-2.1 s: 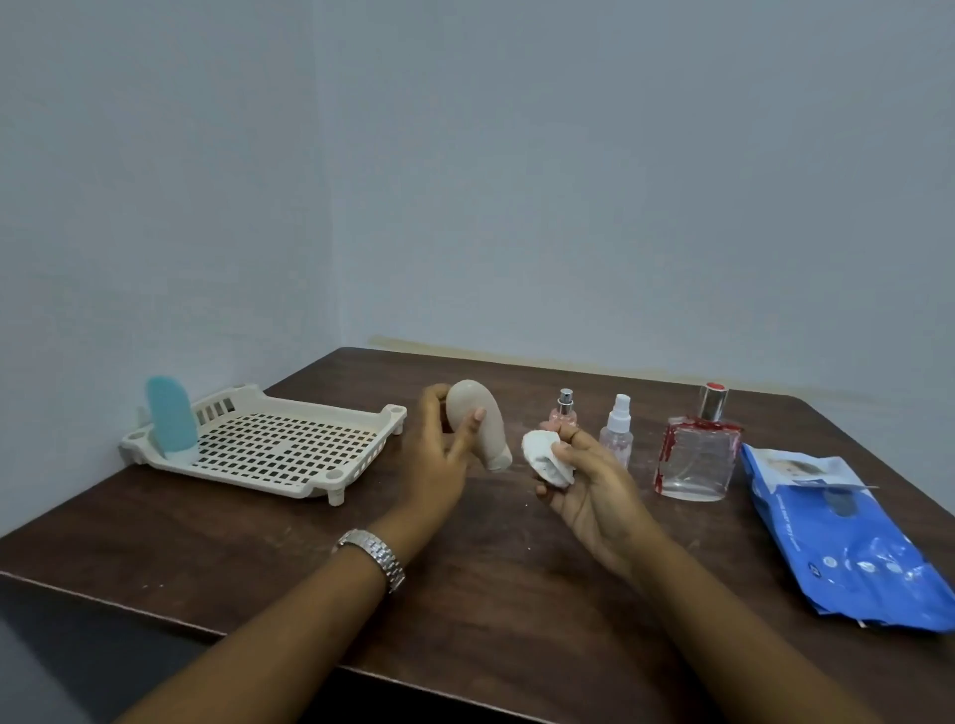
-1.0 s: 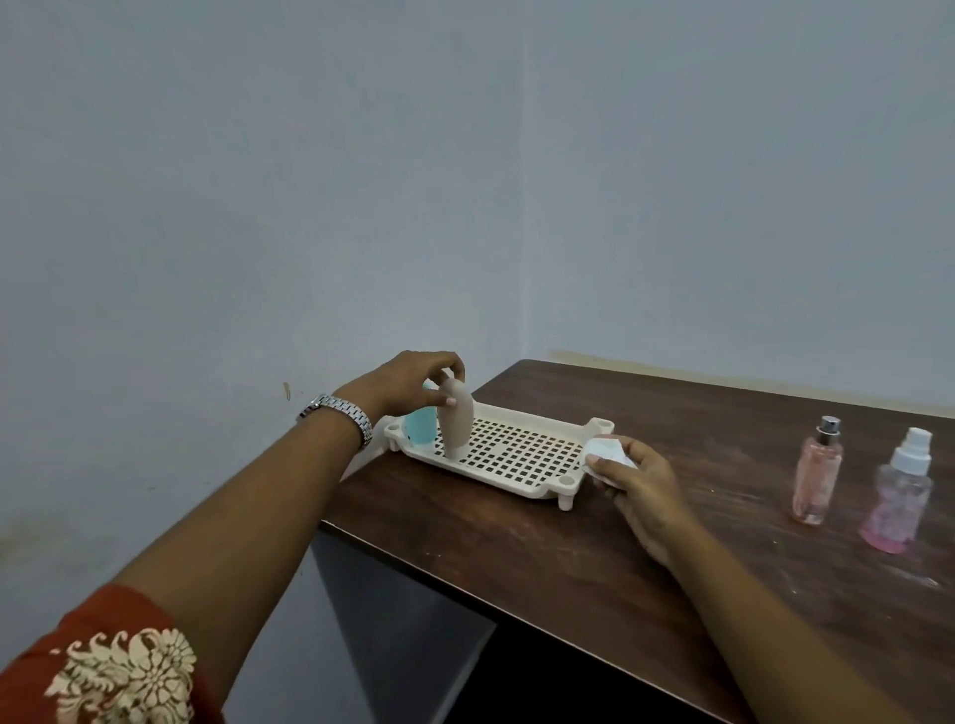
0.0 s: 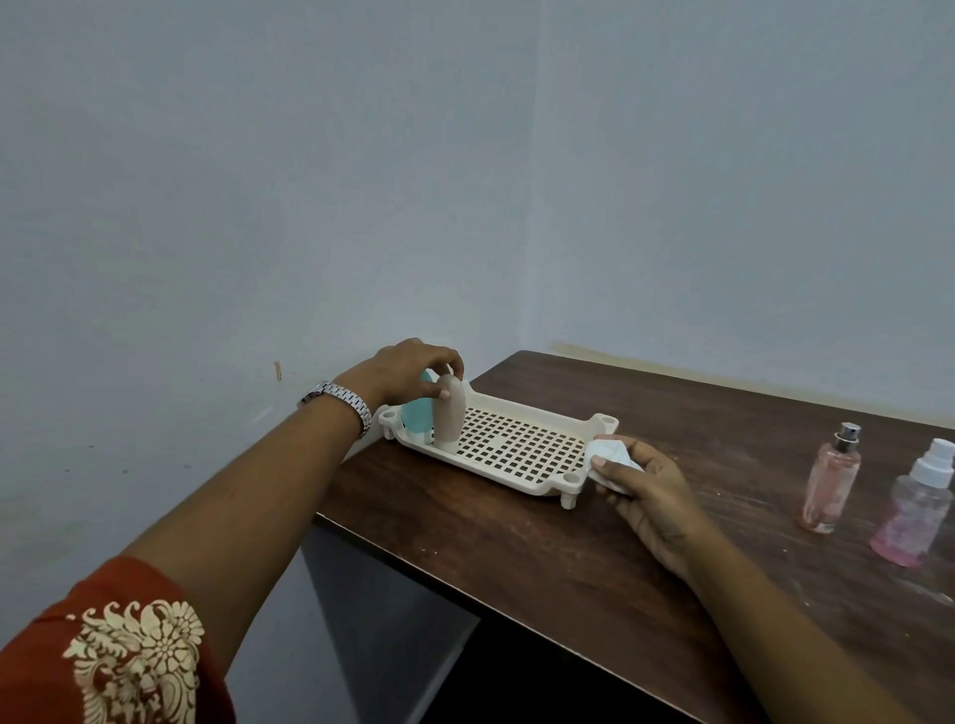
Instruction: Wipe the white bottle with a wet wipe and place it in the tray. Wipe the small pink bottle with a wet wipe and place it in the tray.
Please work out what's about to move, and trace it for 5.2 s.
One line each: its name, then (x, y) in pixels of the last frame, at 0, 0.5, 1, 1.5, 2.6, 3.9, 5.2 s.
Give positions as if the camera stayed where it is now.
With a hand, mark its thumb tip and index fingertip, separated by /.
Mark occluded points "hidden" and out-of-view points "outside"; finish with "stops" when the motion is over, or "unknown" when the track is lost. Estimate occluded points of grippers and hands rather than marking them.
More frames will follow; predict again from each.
white wet wipe: (609, 460) (610, 461) (639, 463) (854, 522) (817, 426) (847, 441) (796, 459)
slim pink bottle with silver nozzle: (830, 481) (830, 481) (830, 481) (830, 481) (805, 500) (801, 501) (792, 490)
left hand: (447, 391)/(456, 375) (448, 394)/(466, 371) (454, 377)/(478, 348) (784, 437)/(790, 398) (839, 490)/(790, 413) (809, 494)/(802, 439) (810, 485)/(781, 425)
right hand: (591, 459)/(591, 438) (595, 460)/(593, 438) (624, 456)/(621, 440) (862, 508)/(830, 490) (829, 440)/(810, 418) (824, 443)/(837, 438) (819, 467)/(791, 450)

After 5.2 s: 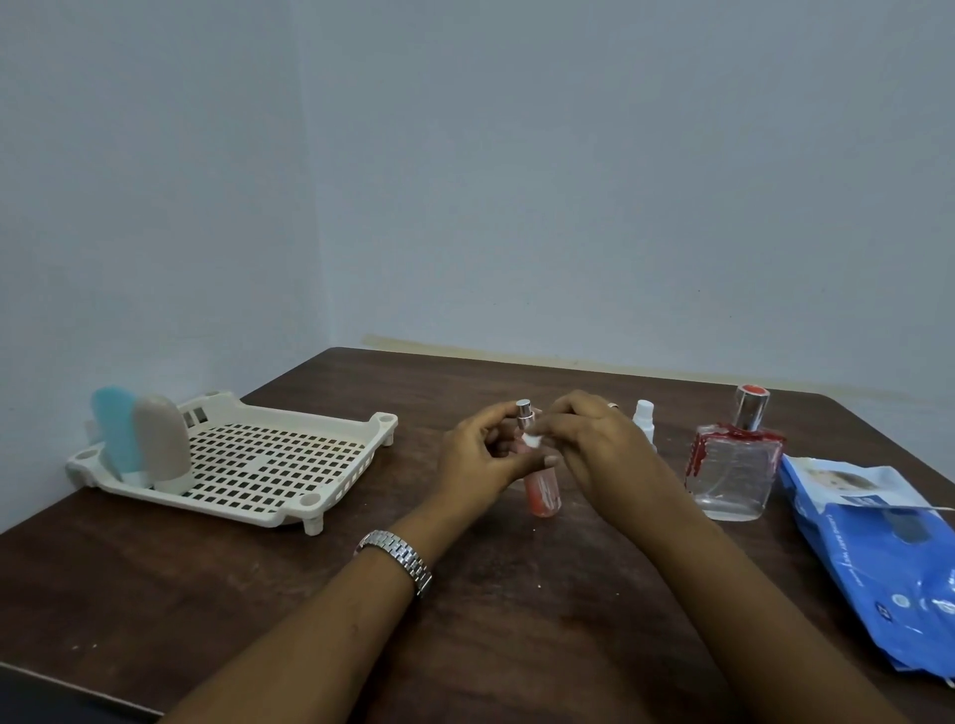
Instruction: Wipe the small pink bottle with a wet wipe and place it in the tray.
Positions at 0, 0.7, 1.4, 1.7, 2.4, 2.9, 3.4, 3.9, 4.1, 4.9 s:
white wet wipe: (533, 439) (584, 412) (537, 444) (548, 441) (550, 437) (535, 455) (541, 451) (541, 460) (551, 454) (540, 467)
slim pink bottle with silver nozzle: (539, 469) (537, 473) (519, 471) (522, 470) (518, 469) (514, 469) (516, 467) (512, 468) stops
left hand: (551, 461)/(529, 404) (541, 448)/(537, 400) (514, 415)/(518, 429) (514, 412)/(527, 421) (514, 413)/(525, 421) (503, 410)/(517, 419) (506, 411)/(519, 418) (502, 411)/(512, 421) (503, 410)/(512, 420) (495, 412)/(507, 424)
right hand: (552, 443)/(528, 430) (575, 409)/(565, 401) (527, 444)/(514, 420) (538, 437)/(524, 420) (532, 431)/(524, 414) (520, 455)/(506, 437) (534, 450)/(515, 432) (528, 458)/(513, 441) (537, 449)/(521, 435) (529, 468)/(512, 450)

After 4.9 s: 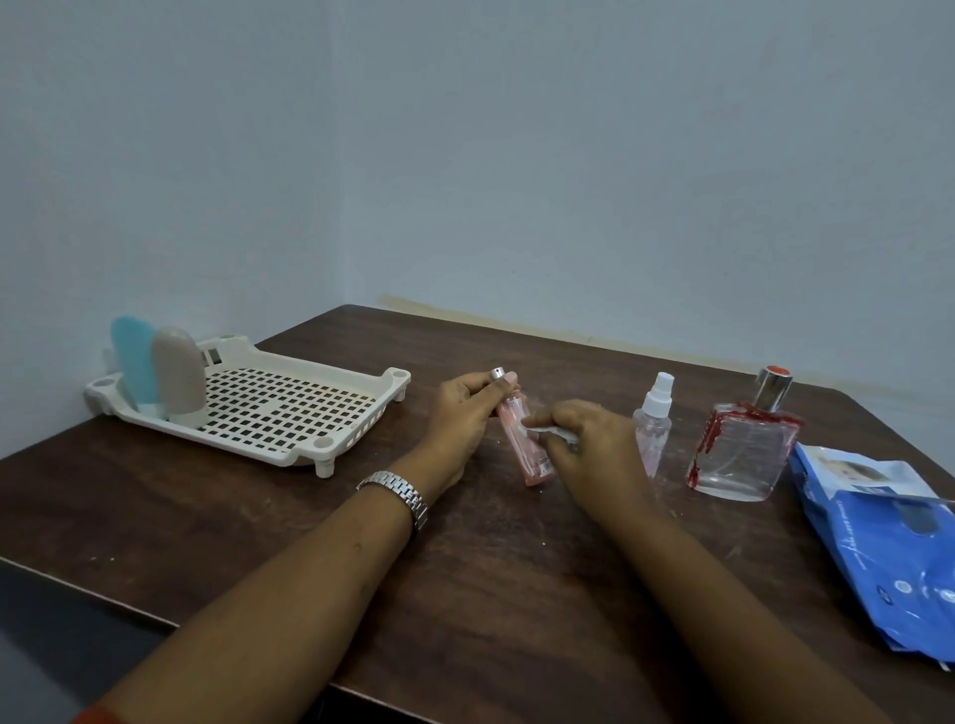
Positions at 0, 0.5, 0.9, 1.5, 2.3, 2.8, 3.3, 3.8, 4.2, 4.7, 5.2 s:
white wet wipe: (552, 433) (564, 444) (565, 443) (562, 450) (571, 455) (578, 451) (562, 456) (568, 442) (556, 438) (560, 437) (551, 425)
left hand: (511, 376)/(522, 388) (512, 377)/(521, 390) (513, 375)/(520, 389) (513, 373)/(520, 391) (504, 375)/(516, 398) (510, 372)/(497, 395) (496, 371)/(495, 396) (501, 367)/(500, 394) (511, 364)/(505, 394) stops
right hand: (541, 433)/(526, 414) (549, 444)/(532, 433) (550, 446)/(532, 437) (545, 453)/(528, 444) (555, 457)/(534, 449) (564, 455)/(544, 451) (549, 459)/(530, 452) (563, 447)/(540, 440) (547, 441)/(528, 432) (547, 440)/(531, 433) (540, 429)/(522, 418)

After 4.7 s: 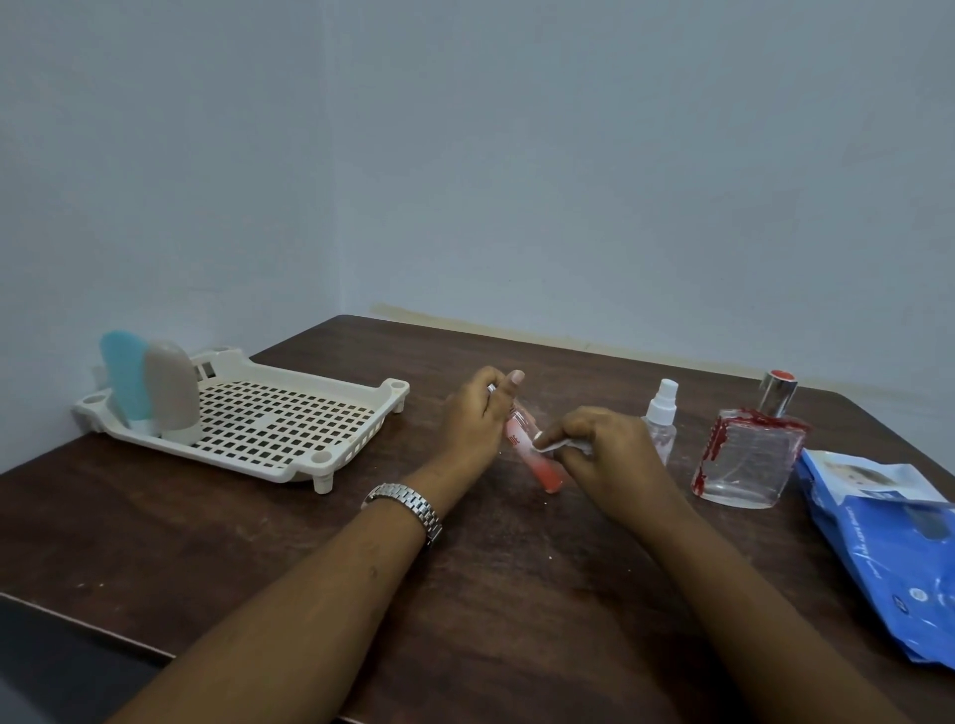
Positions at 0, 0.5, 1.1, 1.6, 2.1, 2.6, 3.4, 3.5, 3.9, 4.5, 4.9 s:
white wet wipe: (564, 445) (555, 432) (562, 423) (523, 427) (558, 438) (563, 428) (561, 428) (556, 430) (547, 465) (556, 495) (547, 422)
slim pink bottle with silver nozzle: (531, 448) (532, 451) (538, 454) (537, 462) (538, 458) (544, 467) (537, 462) (530, 462) (514, 467) (506, 468) (516, 467)
left hand: (518, 370)/(511, 401) (514, 366)/(512, 403) (514, 367)/(513, 404) (515, 367)/(517, 406) (515, 369)/(512, 407) (517, 372)/(536, 400) (504, 368)/(524, 390) (496, 368)/(517, 390) (489, 359)/(503, 392) (486, 366)/(499, 398) (502, 362)/(522, 391)
right hand: (550, 448)/(535, 441) (544, 437)/(526, 425) (551, 421)/(536, 411) (529, 423)/(510, 417) (551, 437)/(529, 429) (543, 423)/(525, 410) (553, 421)/(532, 407) (546, 427)/(524, 411) (532, 466)/(508, 457) (539, 504)/(516, 501) (538, 417)/(518, 397)

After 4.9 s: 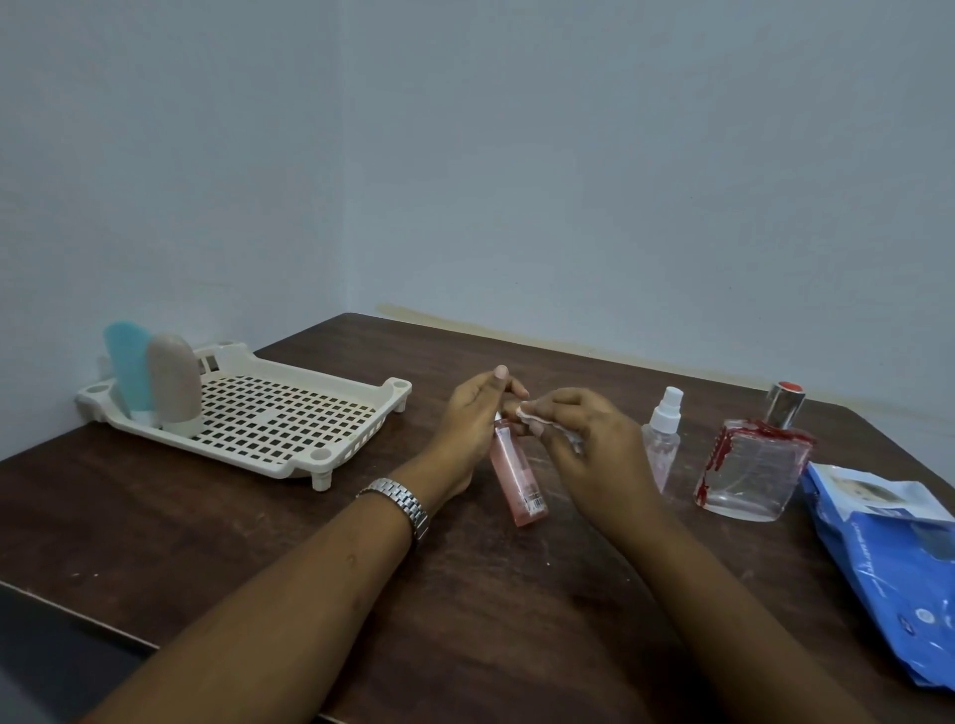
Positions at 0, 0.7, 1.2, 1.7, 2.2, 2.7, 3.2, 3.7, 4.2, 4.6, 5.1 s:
white wet wipe: (549, 427) (534, 487) (551, 519) (563, 484) (580, 492) (531, 471) (534, 514) (525, 501) (513, 480) (504, 463) (508, 424)
slim pink bottle with silver nozzle: (516, 472) (510, 468) (508, 467) (511, 456) (516, 454) (512, 456) (510, 452) (510, 449) (506, 455) (506, 457) (507, 466)
left hand: (505, 365)/(524, 394) (491, 371)/(514, 397) (487, 370)/(512, 396) (520, 381)/(516, 380) (518, 396)/(522, 411) (518, 400)/(519, 410) (513, 397)/(513, 404) (514, 393)/(513, 399) (529, 389)/(518, 401) (528, 395)/(520, 408) (529, 401)/(525, 415)
right hand: (540, 422)/(520, 401) (547, 491)/(508, 477) (566, 505)/(526, 494) (536, 487)/(521, 470) (553, 491)/(531, 480) (540, 474)/(519, 464) (554, 528)/(525, 521) (536, 505)/(512, 500) (530, 478)/(505, 467) (529, 474)/(496, 460) (527, 446)/(503, 414)

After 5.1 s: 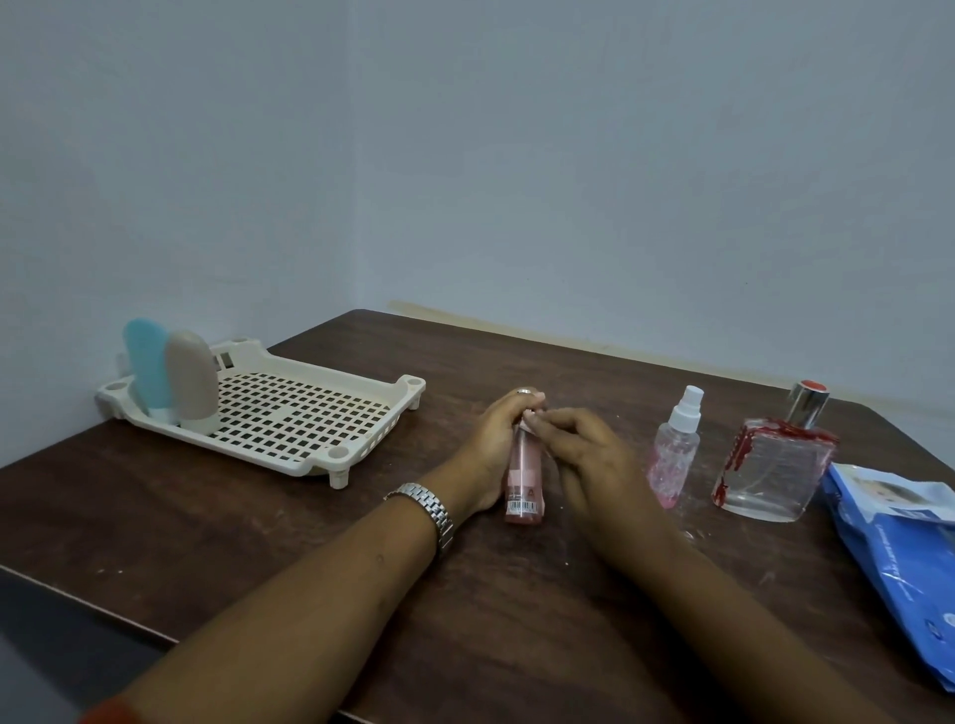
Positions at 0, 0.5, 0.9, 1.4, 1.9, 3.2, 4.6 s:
white wet wipe: (527, 422) (542, 433) (542, 453) (537, 448) (558, 466) (599, 445) (566, 499)
slim pink bottle with silver nozzle: (524, 464) (522, 464) (523, 465) (521, 468) (520, 469) (544, 474) (529, 459)
left hand: (546, 399)/(542, 413) (544, 398)/(546, 411) (548, 383)/(539, 417) (538, 375)/(534, 420) (533, 372)/(538, 423) (554, 393)/(573, 411) (550, 378)/(567, 417)
right hand: (546, 445)/(521, 412) (549, 439)/(530, 403) (555, 455)/(532, 429) (556, 462)/(529, 433) (547, 466)/(527, 445) (582, 443)/(565, 425) (541, 490)/(515, 481)

